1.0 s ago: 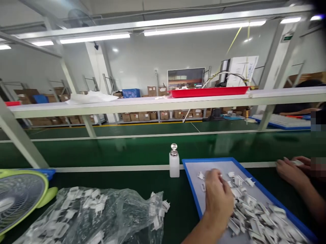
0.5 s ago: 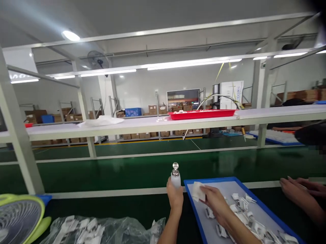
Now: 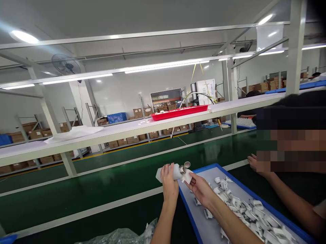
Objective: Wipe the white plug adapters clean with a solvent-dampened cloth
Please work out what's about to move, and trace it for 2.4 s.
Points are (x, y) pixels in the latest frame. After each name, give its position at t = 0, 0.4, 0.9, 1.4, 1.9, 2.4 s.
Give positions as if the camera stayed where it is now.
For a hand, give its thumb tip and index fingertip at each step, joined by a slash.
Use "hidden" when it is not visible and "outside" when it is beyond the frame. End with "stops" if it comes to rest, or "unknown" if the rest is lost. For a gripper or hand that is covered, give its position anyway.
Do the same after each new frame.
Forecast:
white solvent bottle with metal flip cap: (172, 173) (172, 166) (171, 164) (172, 164) (172, 169) (167, 179)
white cleaning cloth: (187, 177) (190, 177) (188, 178) (188, 179) (190, 180) (199, 188)
left hand: (171, 177)/(174, 164) (172, 172)/(180, 161) (171, 171)/(181, 160) (172, 171)/(182, 160) (178, 173)/(180, 163) (171, 179)/(167, 176)
right hand: (188, 171)/(186, 171) (191, 170)/(189, 170) (190, 170)/(188, 171) (190, 171)/(188, 171) (191, 172)/(189, 173) (202, 186)/(200, 182)

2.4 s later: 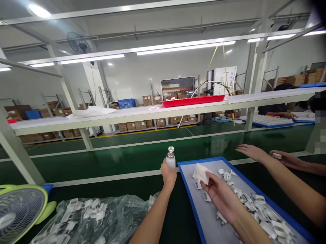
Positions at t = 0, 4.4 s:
white solvent bottle with metal flip cap: (171, 163) (168, 169)
white cleaning cloth: (201, 174) (244, 215)
left hand: (175, 163)/(171, 160) (218, 214)/(232, 206)
right hand: (205, 172)/(203, 169) (241, 204)/(239, 205)

